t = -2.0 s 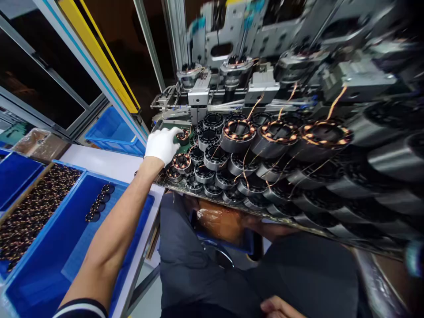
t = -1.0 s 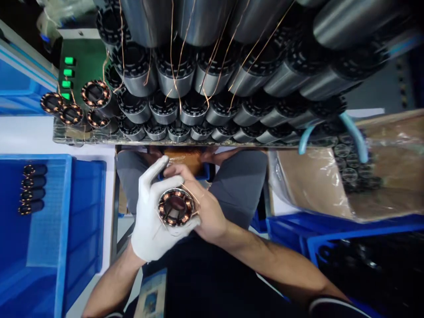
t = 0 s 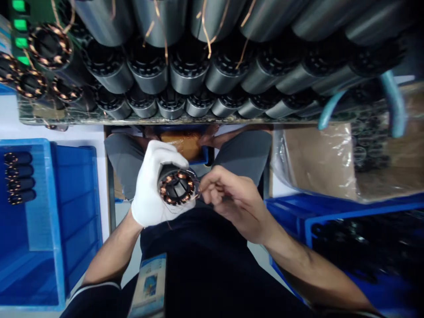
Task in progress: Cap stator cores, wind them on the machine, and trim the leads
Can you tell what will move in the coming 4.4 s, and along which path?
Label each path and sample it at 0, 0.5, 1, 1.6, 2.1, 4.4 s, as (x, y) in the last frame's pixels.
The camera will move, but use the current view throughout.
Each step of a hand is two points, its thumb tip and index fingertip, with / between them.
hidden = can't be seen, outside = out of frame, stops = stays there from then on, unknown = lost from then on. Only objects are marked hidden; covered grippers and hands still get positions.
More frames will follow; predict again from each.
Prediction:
copper-wound stator core: (178, 186) (171, 182) (166, 177) (193, 201) (194, 203) (181, 196)
left hand: (206, 191)/(186, 162) (187, 189)/(187, 177) (193, 177)/(181, 171) (209, 208)/(187, 159) (213, 206)/(195, 160) (189, 197)/(189, 188)
right hand: (210, 202)/(209, 203) (206, 210)/(224, 226) (201, 236)/(223, 243) (194, 185)/(196, 187) (200, 197)/(197, 181) (213, 181)/(206, 174)

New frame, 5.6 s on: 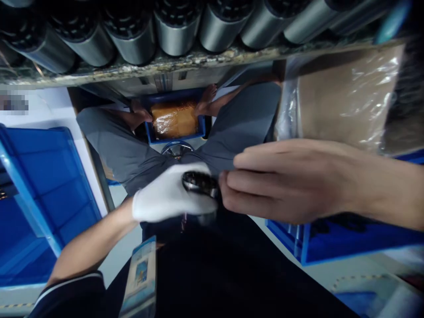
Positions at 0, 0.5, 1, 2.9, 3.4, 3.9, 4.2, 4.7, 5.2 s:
copper-wound stator core: (200, 190) (207, 184) (207, 183) (150, 154) (154, 163) (149, 175) (142, 150) (178, 151) (173, 170)
wire cutters with light blue handles: (396, 19) (396, 19) (396, 19) hidden (214, 160) (197, 166) (184, 149) (201, 123) (219, 176)
left hand: (211, 190)/(203, 187) (209, 186)/(229, 191) (210, 181)/(216, 180) (169, 151)/(158, 131) (186, 160)/(153, 120) (178, 172)/(143, 138) (162, 149)/(142, 133) (161, 181)/(143, 141) (192, 190)/(186, 168)
right hand: (215, 194)/(230, 212) (221, 195)/(236, 204) (230, 200)/(255, 189) unknown

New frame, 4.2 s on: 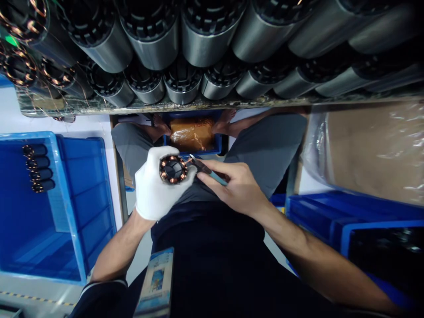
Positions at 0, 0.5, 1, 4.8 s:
copper-wound stator core: (173, 170) (205, 175) (199, 190) (46, 199)
copper-wound stator core: (30, 19) hidden hidden (28, 54)
wire cutters with light blue handles: (209, 171) (230, 151) (246, 205) (213, 189)
left hand: (190, 170)/(175, 155) (187, 200)/(178, 164) (219, 215)/(215, 194) (69, 63)/(45, 61)
right hand: (197, 177)/(189, 168) (204, 200)/(205, 168) (254, 204)/(215, 187) (205, 198)/(197, 189)

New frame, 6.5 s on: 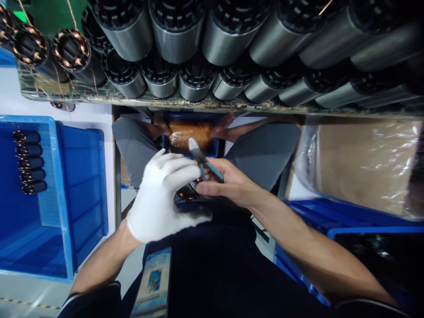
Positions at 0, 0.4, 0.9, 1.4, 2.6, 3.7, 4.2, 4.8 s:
copper-wound stator core: (189, 190) (194, 188) (197, 190) (209, 187) (214, 192) (35, 211) (33, 201) (33, 201)
copper-wound stator core: (34, 50) (34, 50) (34, 50) (34, 50) (34, 50) (34, 50) (34, 50) (70, 178)
wire cutters with light blue handles: (203, 162) (228, 196) (237, 206) (240, 195) (242, 190) hidden hidden (211, 193)
left hand: (199, 210)/(193, 183) (208, 221)/(213, 192) (216, 212)/(209, 192) (219, 201)/(208, 186) (233, 203)/(228, 186) (30, 203)/(21, 206) (37, 121)/outside (126, 177)/(64, 168)
right hand: (192, 193)/(192, 178) (206, 210)/(192, 188) (248, 203)/(211, 183) (242, 199)/(208, 174) (220, 210)/(211, 184) unknown

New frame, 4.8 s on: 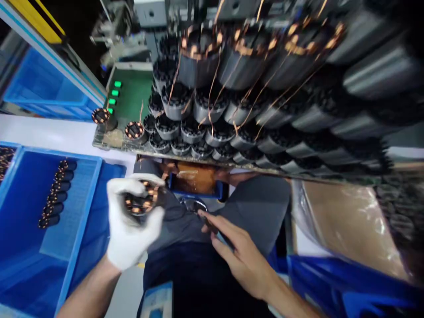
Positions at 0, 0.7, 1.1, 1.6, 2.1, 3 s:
copper-wound stator core: (141, 200) (186, 227) (185, 210) (203, 217) (208, 225) (209, 218)
wire cutters with light blue handles: (215, 230) (220, 232) (206, 205) (233, 202) (244, 242) (241, 236)
left hand: (163, 204)/(139, 194) (207, 232)/(195, 217) (198, 211)/(192, 195) (199, 245)/(206, 218) (222, 249)/(221, 227) (228, 241)/(215, 223)
right hand: (210, 237)/(197, 214) (214, 239)/(196, 219) (198, 205)/(190, 211) (204, 239)/(210, 208) (251, 240)/(217, 217) (250, 238)/(217, 216)

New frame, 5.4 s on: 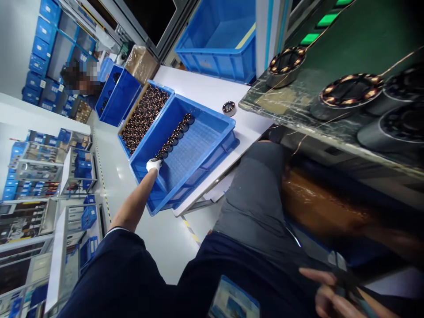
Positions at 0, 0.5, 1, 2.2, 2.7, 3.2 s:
copper-wound stator core: (286, 67) (286, 67) (337, 106) (371, 274) outside outside
wire cutters with light blue handles: hidden (330, 281) (358, 299) outside hidden hidden
left hand: (167, 149)/(164, 150) (230, 118)/(214, 97) (339, 107)/(319, 110) outside outside outside

